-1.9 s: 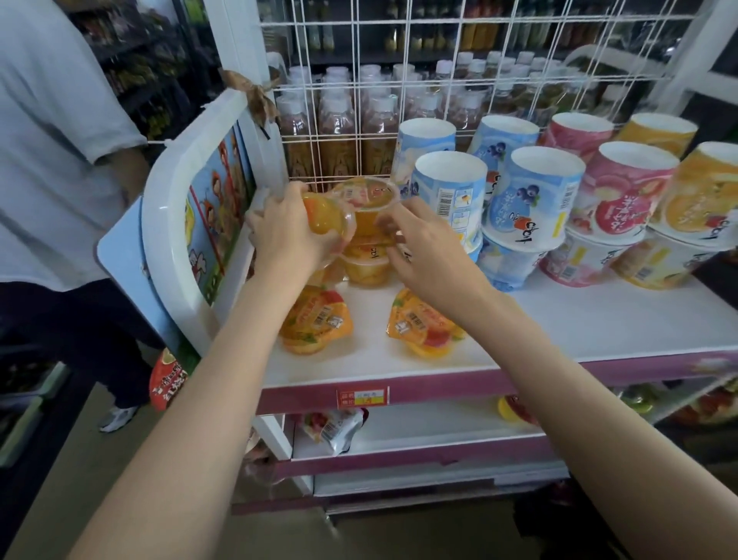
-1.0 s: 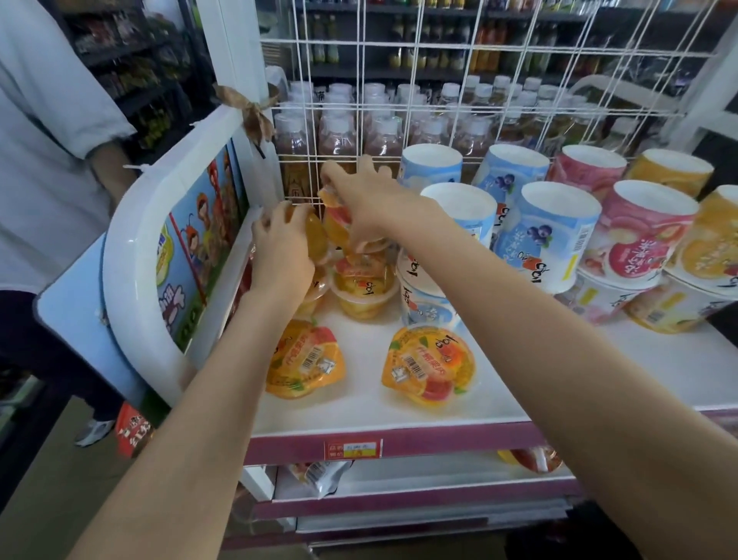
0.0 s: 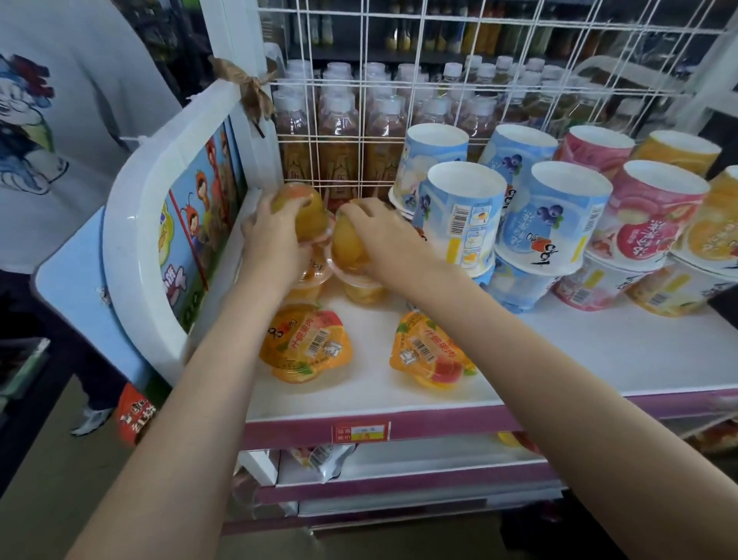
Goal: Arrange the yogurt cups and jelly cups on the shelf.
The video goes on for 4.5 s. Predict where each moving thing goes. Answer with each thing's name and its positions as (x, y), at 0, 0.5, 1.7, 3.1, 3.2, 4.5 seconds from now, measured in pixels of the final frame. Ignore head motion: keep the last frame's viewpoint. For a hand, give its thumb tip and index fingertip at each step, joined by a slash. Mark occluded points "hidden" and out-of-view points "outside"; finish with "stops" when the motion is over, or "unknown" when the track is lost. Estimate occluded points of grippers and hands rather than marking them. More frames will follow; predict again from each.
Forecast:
peach jelly cup: (353, 242) (353, 210) (366, 200) stops
peach jelly cup: (306, 342) (306, 342) (306, 342) (357, 251) (356, 254) (384, 241)
peach jelly cup: (430, 351) (430, 351) (430, 351) (430, 351) (430, 351) (336, 283)
left hand: (312, 236)/(307, 192) (306, 228)/(313, 182) (335, 294)/(334, 250) (336, 295)/(327, 257) (338, 290)/(332, 251) (372, 305)/(324, 247)
right hand: (364, 254)/(341, 206) (365, 237)/(353, 183) (377, 285)/(368, 258) (372, 267)/(338, 211) (375, 275)/(342, 217) (350, 262)/(356, 263)

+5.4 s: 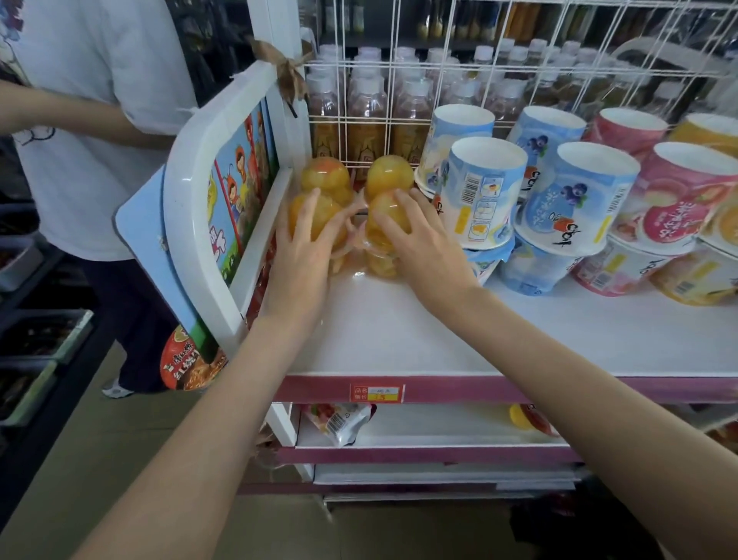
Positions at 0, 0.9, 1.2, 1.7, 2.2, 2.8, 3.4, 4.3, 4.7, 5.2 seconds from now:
light blue yogurt cup: (489, 261) (489, 261) (486, 300) (482, 281) (480, 279) (496, 277) (503, 276) (499, 278) (468, 263) (432, 257)
blueberry yogurt cup: (539, 268) (539, 268) (539, 268) (539, 268) (539, 268) (543, 270) (544, 269) (560, 268) (546, 267) (546, 267)
pink peach yogurt cup: (675, 197) (675, 197) (675, 197) (675, 197) (675, 197) (675, 197) (676, 199) (668, 196) (702, 206) (687, 200)
pink peach yogurt cup: (617, 267) (617, 267) (617, 267) (617, 267) (617, 267) (617, 267) (609, 261) (613, 263) (634, 272) (629, 267)
left hand: (327, 254)/(344, 205) (400, 295)/(423, 252) (433, 287)/(434, 245) (464, 251)/(438, 179) (457, 250)/(434, 189) (473, 254)/(454, 182) (486, 257)/(475, 185) (569, 302)/(567, 254) (528, 317)/(522, 255) (567, 308)/(553, 245)
right hand: (409, 252)/(387, 227) (497, 294)/(485, 252) (500, 279)/(498, 239) (462, 196)/(487, 154) (494, 211)/(504, 165) (556, 249)/(605, 220) (601, 254)/(655, 224) (665, 265)/(688, 239) (660, 295)/(673, 258) (663, 283)/(697, 232)

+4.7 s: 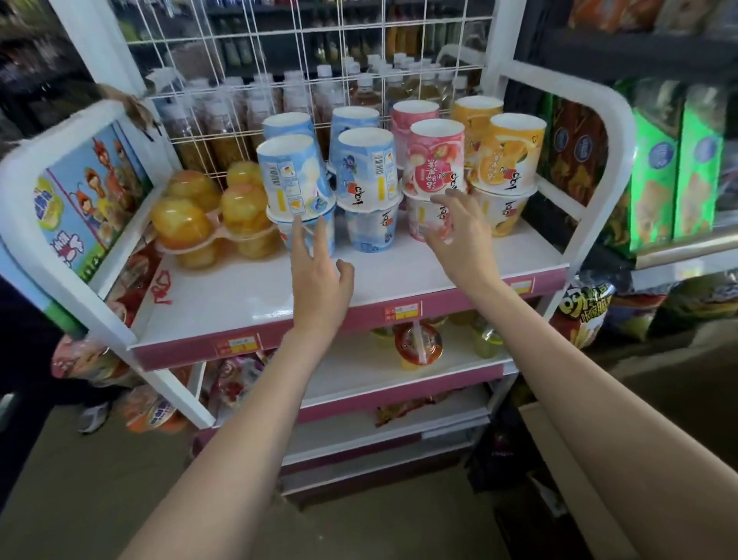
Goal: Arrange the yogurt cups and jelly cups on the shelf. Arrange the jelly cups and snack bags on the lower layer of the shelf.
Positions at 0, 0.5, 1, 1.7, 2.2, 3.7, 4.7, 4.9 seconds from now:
pink peach yogurt cup: (428, 217) (429, 215) (449, 215) (451, 216) (436, 214) stops
orange-yellow yogurt cup: (509, 154) (509, 154) (511, 149) (512, 152) (513, 152) hidden (480, 280) (480, 280)
orange-yellow yogurt cup: (503, 212) (503, 212) (484, 216) (482, 215) (486, 214) hidden (489, 251) (489, 251)
clear cup of orange jelly: (417, 345) (417, 345) (417, 345) (417, 345) (417, 345) (412, 348) (359, 352) (348, 348)
clear cup of green jelly: hidden hidden hidden hidden hidden (389, 328) (313, 339) (310, 335)
left hand: (337, 260)/(321, 215) (362, 248)/(342, 203) (445, 226)/(443, 181) (449, 237)/(448, 188) (441, 242)/(445, 193) (385, 326)/(390, 307) (313, 336)/(313, 316) (307, 334)/(301, 309)
right hand: (425, 226)/(432, 199) (436, 219)/(450, 178) (490, 176)/(549, 148) (489, 183)/(548, 152) (494, 184)/(551, 148) (404, 356)/(411, 320) (348, 356)/(351, 327) (337, 351)/(341, 323)

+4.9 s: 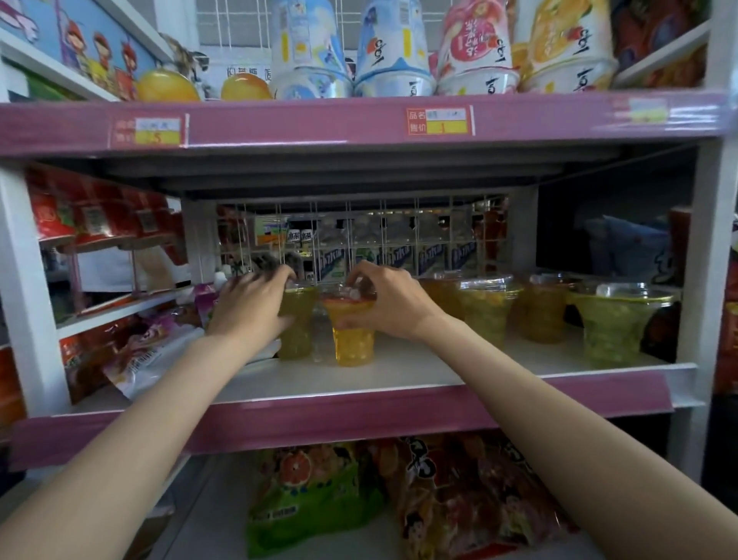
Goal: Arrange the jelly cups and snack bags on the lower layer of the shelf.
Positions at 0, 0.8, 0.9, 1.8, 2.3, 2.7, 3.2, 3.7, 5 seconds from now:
clear cup of orange jelly: (352, 327) (342, 331) (330, 333) (324, 328) (348, 321) (332, 319) (333, 325) (315, 316) hidden
clear cup of green jelly: (296, 321) hidden hidden hidden hidden hidden hidden hidden (287, 307)
clear cup of orange jelly: (439, 294) (439, 294) (439, 294) (439, 294) (450, 307) (447, 306) (450, 299) (450, 299) (437, 296)
clear cup of yellow-green jelly: (485, 307) (485, 307) (485, 307) (485, 307) (485, 307) (485, 307) (492, 327) (382, 322) (389, 314)
left hand: (293, 315)/(290, 270) (365, 320)/(339, 288) (351, 320)/(327, 287) (342, 329)/(323, 289) (366, 319)/(355, 280) (351, 320)/(350, 271) (359, 307)/(360, 284) (307, 298)/(324, 280) (393, 340)/(402, 287)
right hand: (331, 322)/(345, 283) (368, 310)/(356, 271) (362, 309)/(353, 273) (398, 299)/(384, 275) (448, 285)/(428, 264) (446, 300)/(420, 261) (457, 313)/(461, 270) (355, 323)/(357, 281) (439, 289)/(439, 247)

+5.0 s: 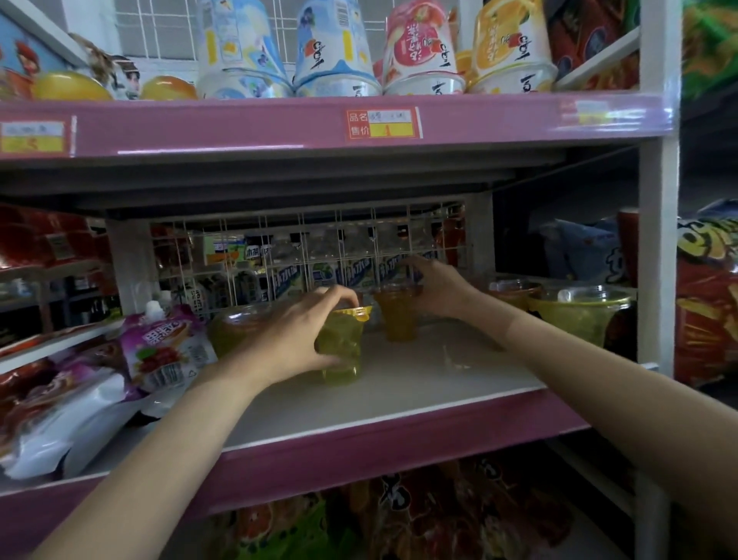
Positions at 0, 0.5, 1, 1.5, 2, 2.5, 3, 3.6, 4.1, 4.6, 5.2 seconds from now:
clear cup of orange jelly: hidden (272, 371) (303, 347) (332, 338) (338, 340) (355, 345) (347, 355) (337, 367) (321, 350) (326, 353) (326, 353)
clear cup of orange jelly: (399, 312) (385, 319) (385, 316) (384, 313) (384, 313) hidden hidden hidden hidden hidden hidden
clear cup of yellow-green jelly: (341, 343) (353, 338) (400, 324) (411, 326) (407, 327) (416, 339) (416, 339) (416, 339) (416, 339) (396, 336) (416, 327)
clear cup of green jelly: (580, 315) (580, 315) (580, 315) (580, 315) (580, 315) (587, 341) (508, 340) (301, 366) (243, 353) (270, 343) (269, 334)
clear cup of orange jelly: (511, 297) (511, 297) (511, 297) (511, 297) (511, 297) (511, 297) (511, 297) (511, 297) (511, 297) (511, 297) (491, 335)
left hand: (354, 365)/(359, 306) (343, 341)/(344, 284) (315, 326)/(319, 300) (343, 324)/(346, 294) (348, 325)/(350, 295) (381, 327)/(385, 284) (406, 352)/(398, 285) (320, 370)/(296, 300) (254, 344)/(233, 310) (279, 325)/(269, 288) (426, 337)/(423, 278)
right hand: (400, 303)/(398, 259) (369, 348)/(355, 295) (396, 327)/(399, 275) (408, 328)/(410, 285) (410, 332)/(411, 283) (470, 312)/(471, 280) (484, 340)/(478, 273) (285, 365)/(285, 302) (336, 341)/(318, 289) (356, 327)/(342, 281) (466, 314)/(464, 274)

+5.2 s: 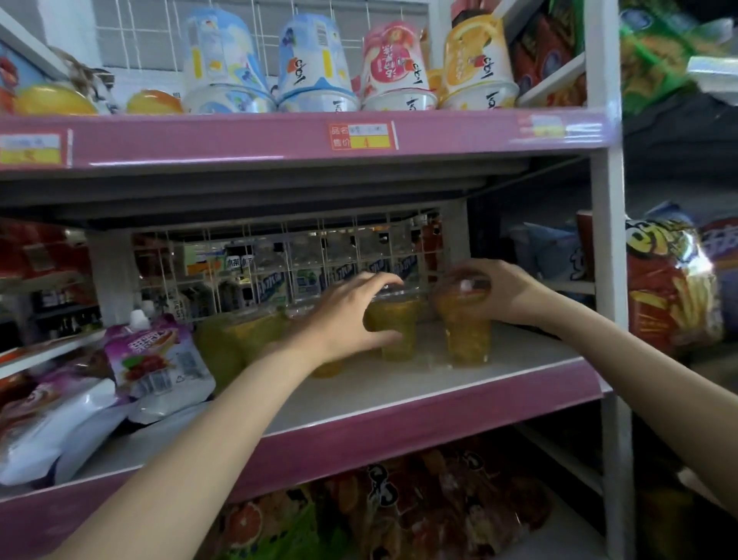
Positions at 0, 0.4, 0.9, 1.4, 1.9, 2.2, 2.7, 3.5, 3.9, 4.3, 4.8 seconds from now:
clear cup of yellow-green jelly: (397, 324) (397, 324) (397, 324) (397, 324) (397, 324) (397, 324) (397, 324) (397, 324) (403, 325) (405, 327) (384, 341)
clear cup of orange jelly: (466, 323) (438, 339) (417, 341) (410, 344) (406, 345) (402, 346) (396, 340) (455, 310) (477, 307) (478, 307) (479, 322)
clear cup of pink jelly: (451, 301) (453, 299) (456, 296) (461, 311) (478, 314) (466, 316) (451, 300) (448, 300) (446, 300) (446, 300) (430, 298)
left hand: (408, 333)/(404, 277) (434, 332)/(437, 292) (404, 337)/(408, 303) (417, 338)/(424, 293) (410, 339)/(413, 296) (391, 344)/(400, 301) (379, 342)/(383, 298) (382, 322)/(377, 272) (400, 317)/(400, 279) (398, 303)/(400, 287) (343, 335)/(361, 315)
right hand: (445, 311)/(443, 274) (450, 346)/(426, 278) (446, 309)/(441, 294) (476, 335)/(445, 271) (473, 298)/(494, 265) (470, 318)/(466, 277) (440, 272)/(455, 251) (458, 314)/(449, 273) (475, 316)/(474, 272) (478, 311)/(466, 268) (423, 316)/(394, 271)

